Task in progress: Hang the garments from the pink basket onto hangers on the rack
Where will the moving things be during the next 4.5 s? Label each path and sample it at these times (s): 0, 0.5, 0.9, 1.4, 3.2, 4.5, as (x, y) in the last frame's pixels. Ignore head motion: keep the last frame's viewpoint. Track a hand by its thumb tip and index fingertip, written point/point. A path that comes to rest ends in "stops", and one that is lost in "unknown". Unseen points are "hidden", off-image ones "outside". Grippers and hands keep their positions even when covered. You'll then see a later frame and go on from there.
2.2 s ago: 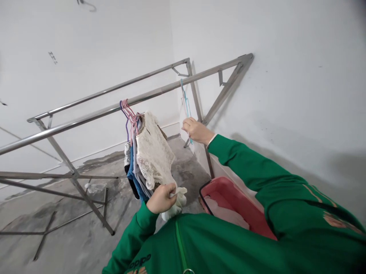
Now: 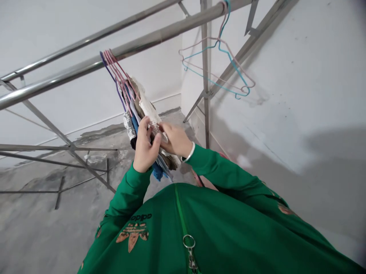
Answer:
cream lace top: (152, 119) (163, 137) (161, 138) (151, 125) (195, 180) (195, 180)
pink hanger: (129, 84) (133, 89) (136, 95) (136, 107) (135, 109) (209, 58)
left hand: (158, 135)/(150, 119) (166, 120)/(157, 113) (161, 135)/(155, 136) (151, 143)/(155, 144) (172, 172)/(173, 172) (170, 176)/(172, 176)
right hand: (157, 140)/(158, 129) (171, 138)/(174, 140) (173, 147)/(174, 149) (164, 155)/(166, 156) (213, 150)/(214, 149) (211, 83)/(217, 85)

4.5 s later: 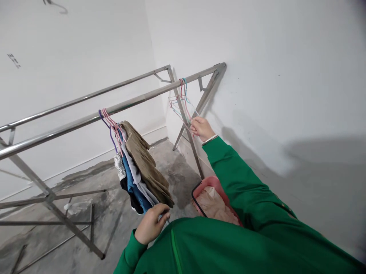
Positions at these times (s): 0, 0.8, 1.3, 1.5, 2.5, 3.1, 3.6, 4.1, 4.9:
olive garment: (145, 164) (144, 162) (152, 159) (154, 160) (148, 160) (161, 174) (209, 170) (258, 166) (199, 207)
pink hanger: (183, 108) (185, 119) stops
light pink hanger: (117, 129) (117, 129) (133, 130) (133, 131) (142, 143) (119, 151) (144, 141) (144, 146) (133, 141)
left hand: (169, 213)/(171, 214) (163, 214)/(168, 211) (161, 156)/(144, 150) (160, 155)/(157, 155) (166, 184)/(168, 179) (132, 179)/(136, 171) (173, 183)/(162, 162) (173, 189)/(172, 177) (146, 180)/(142, 168)
right hand: (189, 123)/(193, 124) (150, 168)/(150, 168) (169, 161)/(169, 162) (171, 162)/(171, 162) (164, 171)/(161, 167) (169, 157)/(168, 155) unknown

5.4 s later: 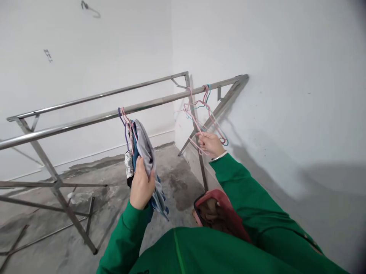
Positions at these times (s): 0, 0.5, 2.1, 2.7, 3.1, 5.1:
light grey garment: (146, 156) (150, 164) hidden hidden (214, 214) hidden
light pink hanger: (193, 126) (205, 122) (211, 127) stops
pink hanger: (130, 128) (132, 130) (146, 146) stops
left hand: (152, 170)/(144, 155) (146, 149)/(142, 146) (178, 200)/(176, 194) (179, 210)/(178, 209) (156, 213)/(158, 211) (179, 200)/(178, 191)
right hand: (196, 136)/(196, 135) (208, 147)/(211, 137) unknown

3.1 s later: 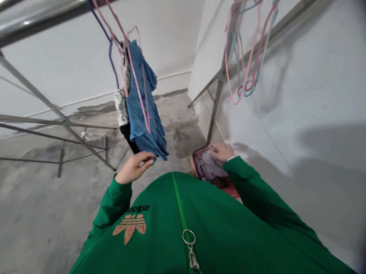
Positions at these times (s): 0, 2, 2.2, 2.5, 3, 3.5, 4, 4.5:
blue garment: (143, 107) hidden hidden hidden (215, 165) (216, 154) stops
purple hanger: (112, 55) (112, 55) (112, 55) (112, 55) (112, 55) (112, 55) (112, 55) (132, 90)
left hand: (153, 161)/(155, 159) (179, 152)/(178, 144) (176, 155)/(176, 151) (178, 161)/(178, 162) (137, 168)/(139, 172) (138, 119)/(134, 119) (140, 139)/(143, 137) (147, 147)/(150, 139)

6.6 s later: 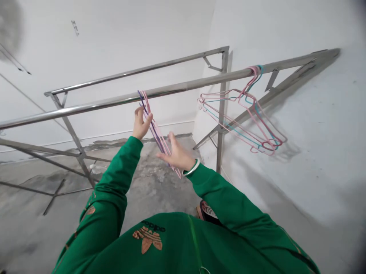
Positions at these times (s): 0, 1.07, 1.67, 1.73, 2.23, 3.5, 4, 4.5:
black top with white lace collar: (209, 213) (209, 213) (230, 227) (229, 227) (228, 227) (158, 195) (102, 160) (86, 195)
pink hanger: (164, 141) (242, 111) hidden hidden hidden hidden hidden hidden
pink hanger: (161, 141) (236, 112) hidden hidden hidden hidden hidden hidden
purple hanger: (154, 133) (229, 110) hidden hidden hidden (233, 122) stops
left hand: (152, 114)/(145, 107) (226, 124)/(225, 110) (183, 241)/(181, 238) (187, 249)/(186, 248) (183, 264)/(182, 265) (104, 178)/(110, 168) (34, 163)/(19, 158) unknown
right hand: (158, 155)/(168, 132) (265, 129)/(265, 124) (225, 244)/(226, 241) (223, 238)/(223, 233) (211, 219)/(210, 218) (190, 170)/(176, 163) (85, 127)/(63, 128) (115, 157)/(107, 151)

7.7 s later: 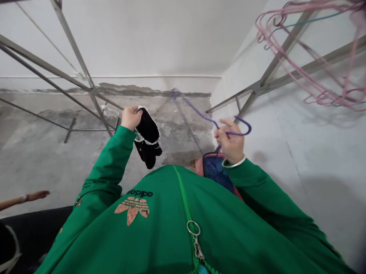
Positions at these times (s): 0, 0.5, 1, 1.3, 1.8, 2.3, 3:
black top with white lace collar: (148, 135) (152, 132) (173, 134) (173, 127) (175, 124) (168, 119) (169, 124)
purple hanger: (209, 126) (177, 135) (180, 118) (186, 114) (208, 110) (186, 104) (169, 103)
left hand: (140, 110)/(141, 112) (147, 114)/(148, 115) (165, 114)/(163, 113) (168, 111)/(166, 109) (186, 103)/(181, 99) (165, 100)/(164, 97) (151, 96)/(153, 95)
right hand: (218, 131)/(220, 123) (184, 129)/(186, 139) (184, 109)/(181, 116) (183, 106)/(182, 106) (190, 128)/(197, 128) (196, 127)/(195, 124) (207, 125)/(219, 109)

